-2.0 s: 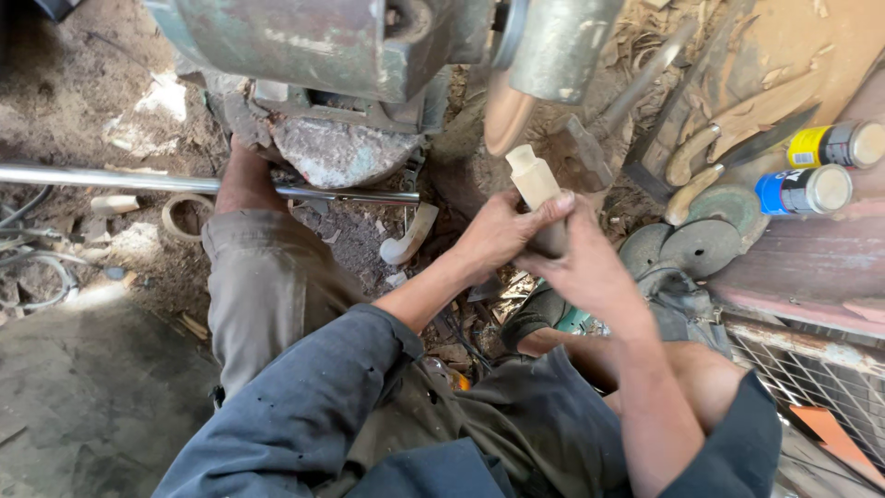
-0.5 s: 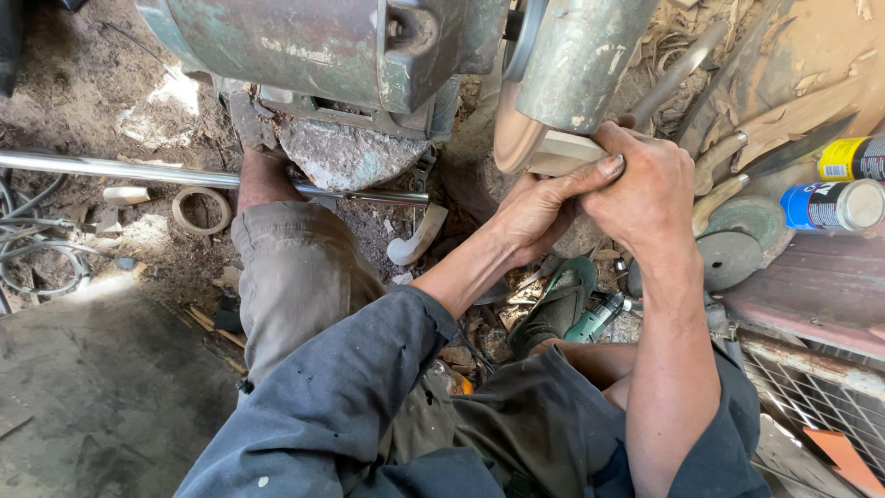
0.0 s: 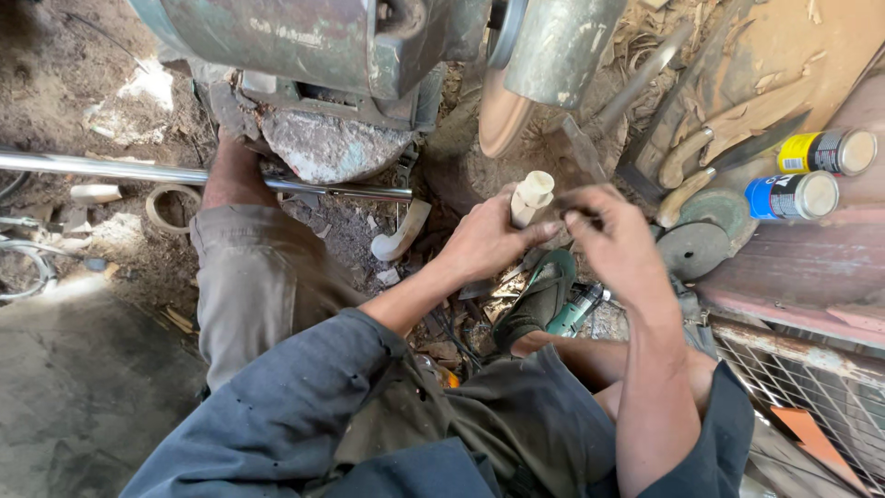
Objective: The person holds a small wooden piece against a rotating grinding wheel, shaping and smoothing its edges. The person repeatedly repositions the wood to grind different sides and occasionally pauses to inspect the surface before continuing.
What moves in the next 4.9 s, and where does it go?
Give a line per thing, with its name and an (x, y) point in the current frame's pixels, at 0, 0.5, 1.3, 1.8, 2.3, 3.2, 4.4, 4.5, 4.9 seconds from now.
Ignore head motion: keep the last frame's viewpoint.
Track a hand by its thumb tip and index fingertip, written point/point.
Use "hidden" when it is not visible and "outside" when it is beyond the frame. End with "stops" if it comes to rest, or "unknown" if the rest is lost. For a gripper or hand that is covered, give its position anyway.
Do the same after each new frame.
curved pale wooden handle: (527, 205) (504, 203) (493, 197) (494, 201) (491, 202) (490, 201) (489, 210) (487, 210) (482, 214)
left hand: (559, 232)/(541, 202) (522, 225)/(491, 196) (511, 212)/(496, 171) (520, 216)/(504, 176) (512, 211)/(499, 170) (521, 205)/(502, 171) (516, 201)/(509, 175) (515, 204)/(507, 174) (508, 212)/(509, 177)
right hand: (556, 225)/(551, 196) (513, 201)/(513, 169) (505, 191)/(512, 148) (504, 193)/(514, 157) (509, 193)/(513, 150) (501, 192)/(512, 150) stops

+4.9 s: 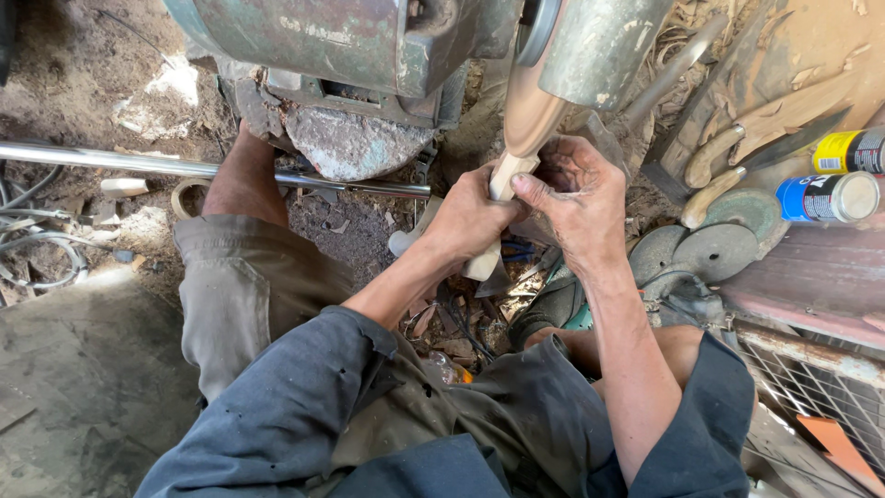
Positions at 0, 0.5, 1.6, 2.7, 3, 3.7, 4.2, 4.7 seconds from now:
curved pale wooden handle: (498, 210) (499, 198) (502, 202) (514, 229) (520, 228) (505, 225) (517, 222) (513, 224)
left hand: (524, 208)/(525, 172) (526, 211)/(508, 187) (525, 218)/(503, 183) (526, 240)/(528, 207) (518, 222)/(527, 198) (491, 192)/(522, 185) (498, 193)/(546, 202) (514, 199)/(519, 180)
right hand: (517, 184)/(533, 144) (512, 181)/(530, 142) (517, 188)/(528, 141) (550, 201)/(535, 177) (557, 189)/(533, 174) (532, 193)/(521, 160) (553, 184)/(537, 172) (543, 195)/(533, 161)

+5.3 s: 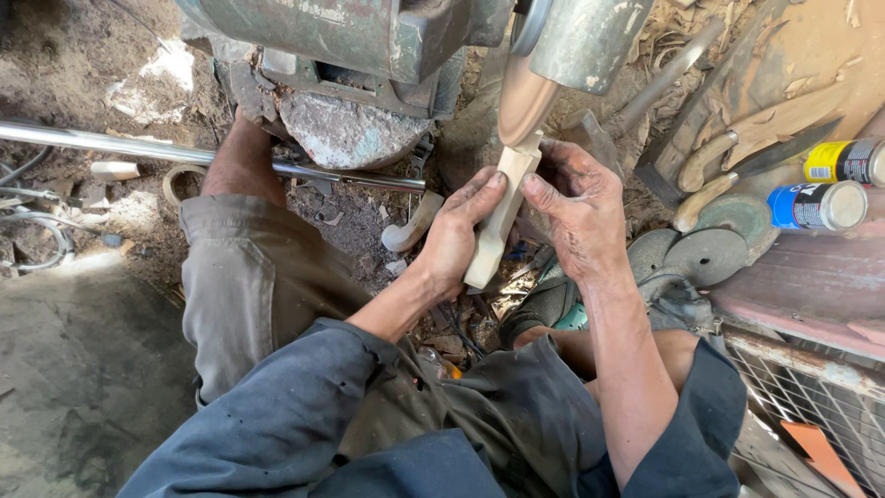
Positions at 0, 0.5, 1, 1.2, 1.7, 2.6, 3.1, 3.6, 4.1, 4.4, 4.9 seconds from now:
curved pale wooden handle: (501, 212) (506, 212) (510, 213) (504, 217) (512, 215) (502, 215) (492, 213) (504, 211) (505, 189) (504, 188) (513, 191)
left hand: (498, 176)/(522, 179) (509, 185)/(521, 181) (511, 191)/(522, 182) (501, 182)/(522, 178) (518, 187)/(524, 178) (511, 193)/(498, 169) (506, 183)/(512, 167) (514, 191)/(511, 179) (518, 201)/(497, 166) (518, 202)/(492, 166) (528, 222)/(510, 176)
right hand: (526, 183)/(532, 145) (532, 184)/(532, 145) (536, 187)/(527, 149) (528, 186)/(530, 152) (541, 179)/(530, 158) (531, 177)/(537, 159) (522, 174)/(540, 165) (536, 181)/(529, 148) (523, 175)/(537, 158) (519, 176)/(533, 155) (536, 181)/(541, 159)

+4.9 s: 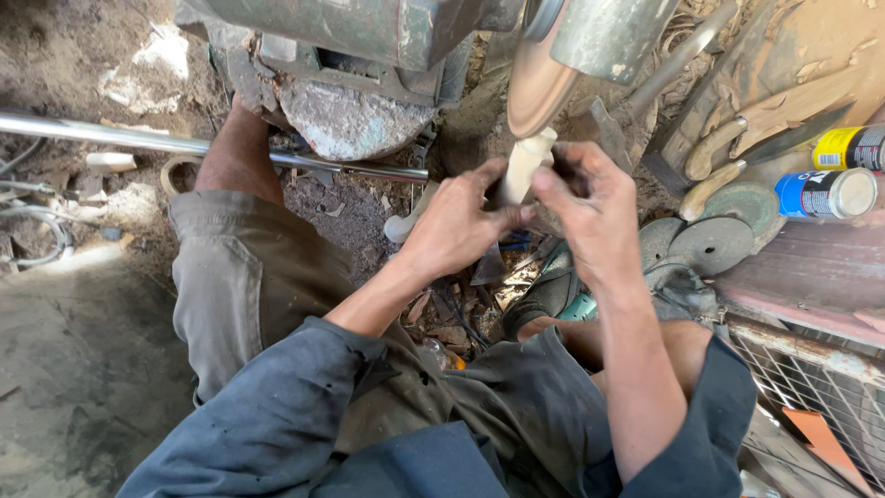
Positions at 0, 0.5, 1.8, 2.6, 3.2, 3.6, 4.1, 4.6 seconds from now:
curved pale wooden handle: (514, 185) (518, 196) (512, 207) (521, 204) (507, 204) (502, 206) (524, 193) (518, 196)
left hand: (531, 217)/(511, 169) (529, 217)/(516, 173) (497, 172)/(520, 163) (526, 194)/(522, 170) (508, 178)/(513, 156) (494, 165)/(520, 174) (529, 218)/(528, 172) (526, 215)/(513, 166)
right hand: (539, 175)/(543, 152) (555, 179)/(534, 151) (536, 169)/(544, 144) (544, 172)/(547, 150) (536, 168)/(532, 139) (527, 169)/(546, 147) (537, 204)/(550, 160) (544, 206)/(542, 157)

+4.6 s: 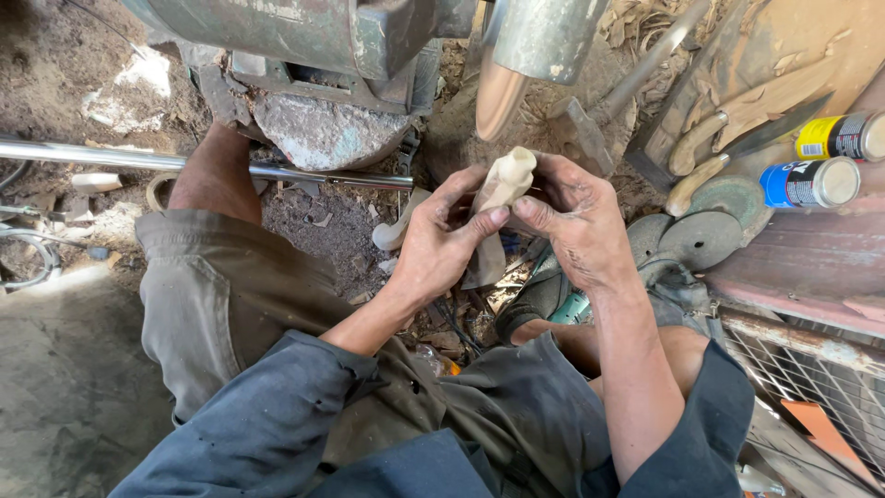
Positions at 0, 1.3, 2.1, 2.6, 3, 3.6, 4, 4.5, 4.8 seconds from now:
curved pale wooden handle: (498, 196) (497, 178) (494, 182) (499, 186) (487, 186) (489, 197) (437, 199) (392, 260) (430, 264)
left hand: (506, 216)/(493, 167) (509, 204)/(487, 167) (515, 212)/(481, 181) (512, 220)/(487, 163) (510, 209)/(495, 156) (501, 203)/(495, 168) (435, 189)/(445, 171) (404, 259)/(411, 241) (434, 264)/(449, 248)
right hand: (522, 205)/(520, 157) (500, 173)/(521, 156) (525, 176)/(526, 142) (499, 193)/(511, 167) (507, 187)/(504, 151) (493, 178)/(514, 166) (439, 159)/(468, 145) (624, 146)/(622, 138) (622, 172)/(627, 147)

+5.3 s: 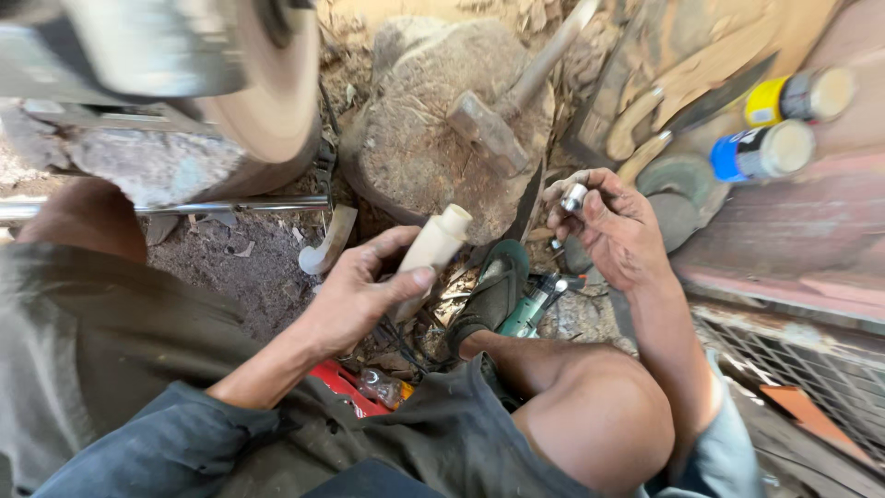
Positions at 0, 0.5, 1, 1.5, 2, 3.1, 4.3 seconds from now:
curved pale wooden handle: (426, 257) (483, 271) (481, 256) (476, 248) (460, 218) (460, 199) (465, 204)
small shiny metal ferrule ring: (574, 198) (539, 220) (535, 213) (530, 214) (547, 204) (510, 176) (509, 176)
left hand: (429, 273)/(437, 240) (491, 304)/(492, 250) (489, 291)/(485, 239) (487, 272)/(483, 228) (479, 241)/(464, 199) (477, 210)/(453, 173) (473, 206)/(459, 171)
right hand: (592, 200)/(578, 187) (561, 223)/(546, 196) (535, 231)/(532, 193) (541, 226)/(534, 199) (559, 194)/(552, 182) (484, 177)/(486, 154) (480, 180)/(481, 143)

